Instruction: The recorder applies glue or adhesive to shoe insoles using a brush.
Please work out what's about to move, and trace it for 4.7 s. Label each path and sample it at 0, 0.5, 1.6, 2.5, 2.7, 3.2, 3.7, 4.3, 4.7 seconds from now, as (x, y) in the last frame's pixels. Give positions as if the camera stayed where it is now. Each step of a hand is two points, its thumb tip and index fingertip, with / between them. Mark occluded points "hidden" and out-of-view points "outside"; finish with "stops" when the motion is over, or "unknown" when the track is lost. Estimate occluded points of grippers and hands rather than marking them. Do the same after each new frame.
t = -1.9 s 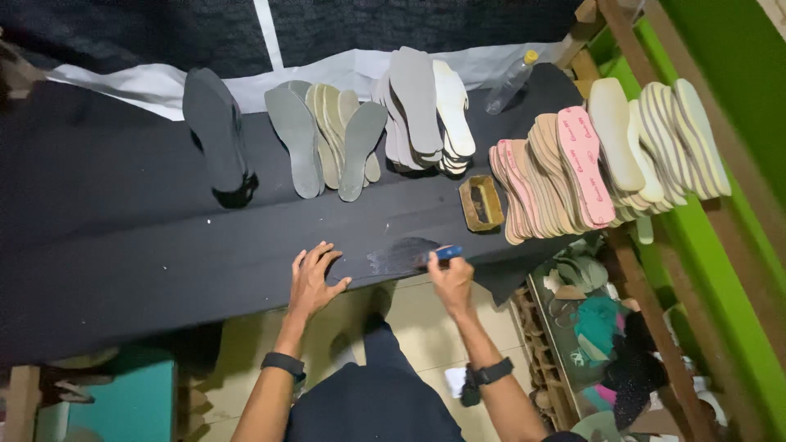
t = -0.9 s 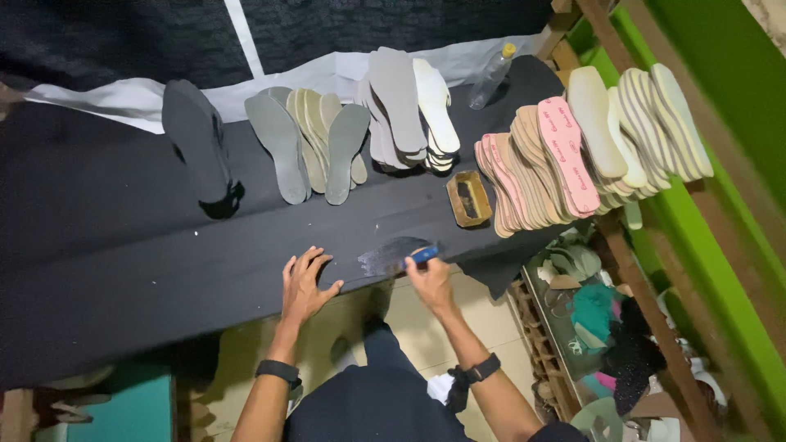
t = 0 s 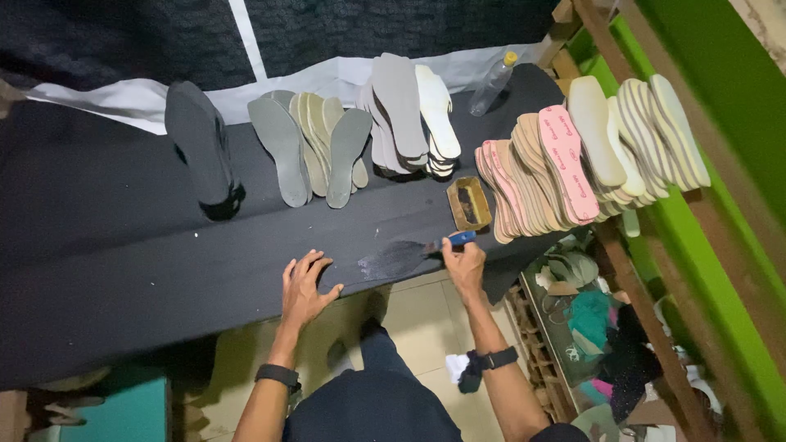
blue-handled glue brush: (453, 242) (452, 238) (444, 243) (429, 233) (400, 236) (417, 236) (442, 242) (425, 247) (435, 249)
right hand: (444, 239)/(451, 239) (443, 236)/(450, 238) (437, 243)/(442, 241) (420, 230)/(426, 232) (394, 235)/(401, 236) (409, 234)/(415, 235) (433, 238)/(441, 244) (416, 247)/(421, 247) (424, 246)/(430, 247)

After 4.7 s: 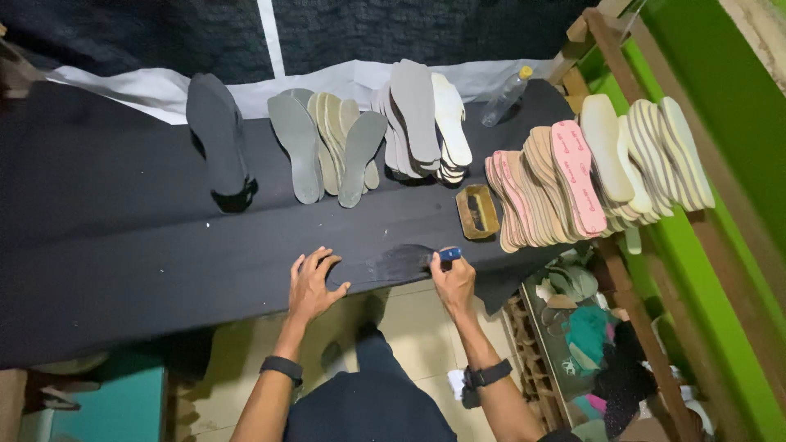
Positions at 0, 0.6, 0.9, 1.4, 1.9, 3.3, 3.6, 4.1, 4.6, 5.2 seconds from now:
blue-handled glue brush: (445, 257) (439, 258) (416, 267) (426, 265) (445, 245) (451, 255) (504, 241) (510, 207) (507, 198) (517, 192)
right hand: (434, 253)/(439, 254) (430, 257)/(434, 259) (405, 266)/(411, 266) (423, 263)/(428, 262) (433, 242)/(440, 243) (443, 254)/(446, 255) (496, 237)/(501, 239) (506, 204)/(513, 212) (502, 197)/(507, 201) (513, 190)/(517, 190)

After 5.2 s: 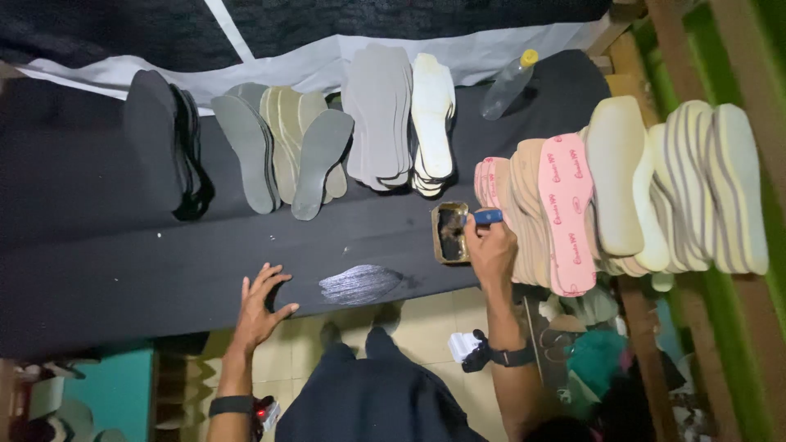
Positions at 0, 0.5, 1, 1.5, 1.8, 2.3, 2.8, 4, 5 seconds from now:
blue-handled glue brush: (478, 220) (397, 260) (287, 267) (302, 262) (285, 268) (300, 276) (293, 275) (304, 280) (319, 286)
left hand: (296, 311)/(289, 279) (277, 296)/(269, 278) (251, 314)/(258, 282) (251, 308)/(259, 282) (261, 312)/(269, 287) (271, 324)/(277, 297) (274, 324)/(280, 298) (273, 325)/(278, 300) (276, 325)/(276, 305)
right hand: (472, 218)/(479, 217) (392, 256)/(397, 251) (280, 262)/(289, 263) (295, 258)/(303, 261) (278, 265)/(287, 265) (295, 273)/(304, 272) (290, 272)/(299, 271) (296, 280)/(305, 278) (313, 283)/(321, 281)

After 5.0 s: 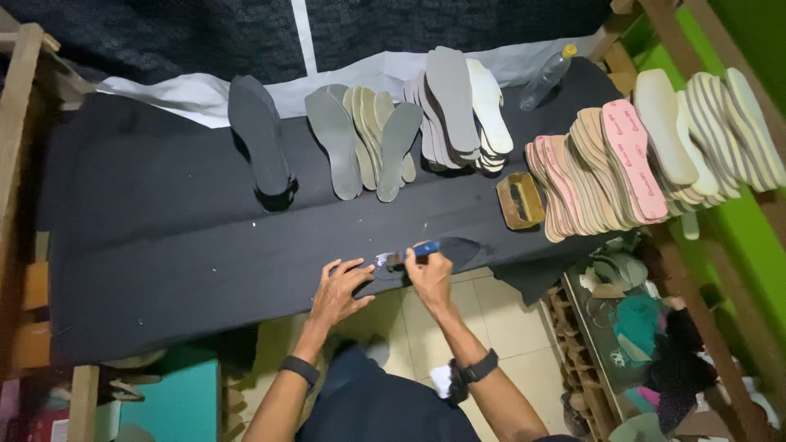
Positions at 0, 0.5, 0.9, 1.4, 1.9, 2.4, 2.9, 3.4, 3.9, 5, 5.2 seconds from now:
blue-handled glue brush: (415, 253) (416, 253) (437, 256) (430, 256) (416, 263) (400, 264) (399, 263) (433, 259) (462, 257) (483, 232) (447, 225)
left hand: (371, 300)/(370, 280) (370, 299)/(369, 278) (370, 298)/(369, 277) (370, 296)/(369, 276) (370, 298)/(369, 278) (369, 298)/(368, 277) (368, 298)/(368, 275) (367, 297)/(366, 277) (367, 296)/(365, 276) (364, 302)/(369, 271) (389, 299)/(386, 277)
right hand: (411, 250)/(415, 249) (411, 252)/(415, 255) (429, 254)/(433, 257) (421, 256)/(425, 259) (407, 263)/(414, 263) (395, 263)/(401, 263) (396, 263)/(401, 264) (427, 256)/(433, 259) (456, 256)/(459, 261) (478, 227)/(482, 230) (445, 222)/(450, 219)

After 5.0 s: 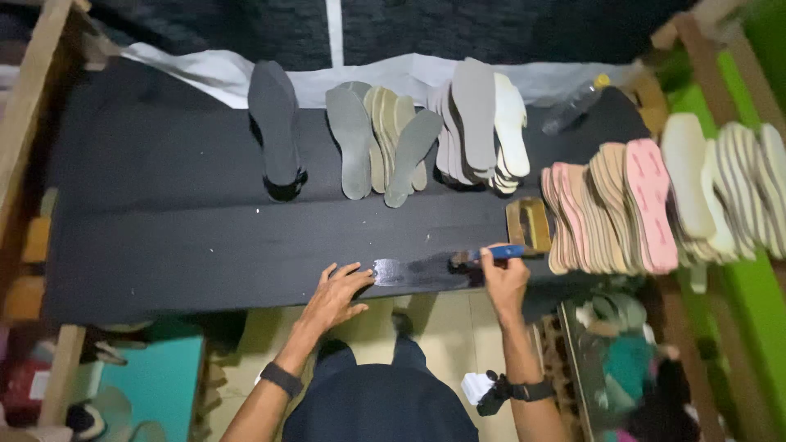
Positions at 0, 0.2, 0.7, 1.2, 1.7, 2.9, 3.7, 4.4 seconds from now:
blue-handled glue brush: (491, 254) (447, 243) (390, 239) (385, 224) (394, 220) (394, 233) (396, 226) (418, 233)
left hand: (364, 310)/(372, 279) (389, 310)/(388, 288) (440, 312)/(427, 282) (452, 314)/(435, 283) stops
right hand: (487, 249)/(490, 251) (454, 240)/(460, 237) (413, 256)/(410, 246) (415, 252)/(415, 243) (423, 244)/(425, 236) (420, 258)/(423, 251) (425, 245)/(430, 241) (444, 245)/(452, 241)

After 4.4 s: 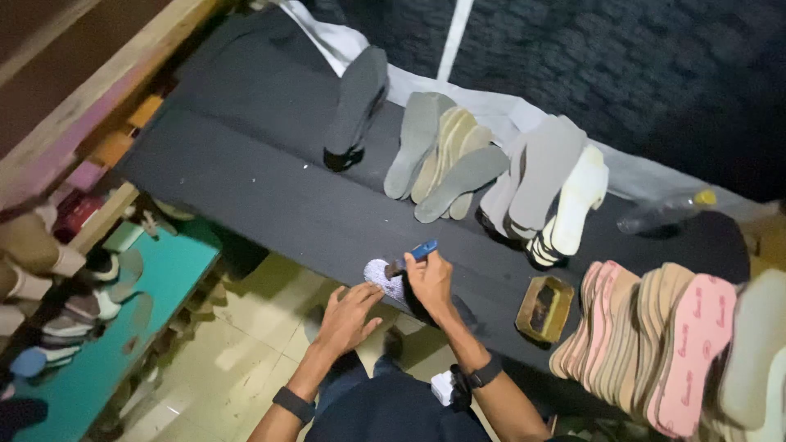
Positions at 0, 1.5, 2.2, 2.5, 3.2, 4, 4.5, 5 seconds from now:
blue-handled glue brush: (414, 257) (530, 343) (510, 274) (510, 274) hidden hidden hidden hidden
black pointed insole: (409, 293) (394, 319) (402, 406) outside outside hidden hidden hidden
left hand: (379, 322)/(381, 291) (346, 324)/(361, 295) (356, 382)/(366, 372) outside outside unknown
right hand: (406, 254)/(418, 256) (519, 329)/(569, 347) (385, 441)/(389, 437) outside outside unknown

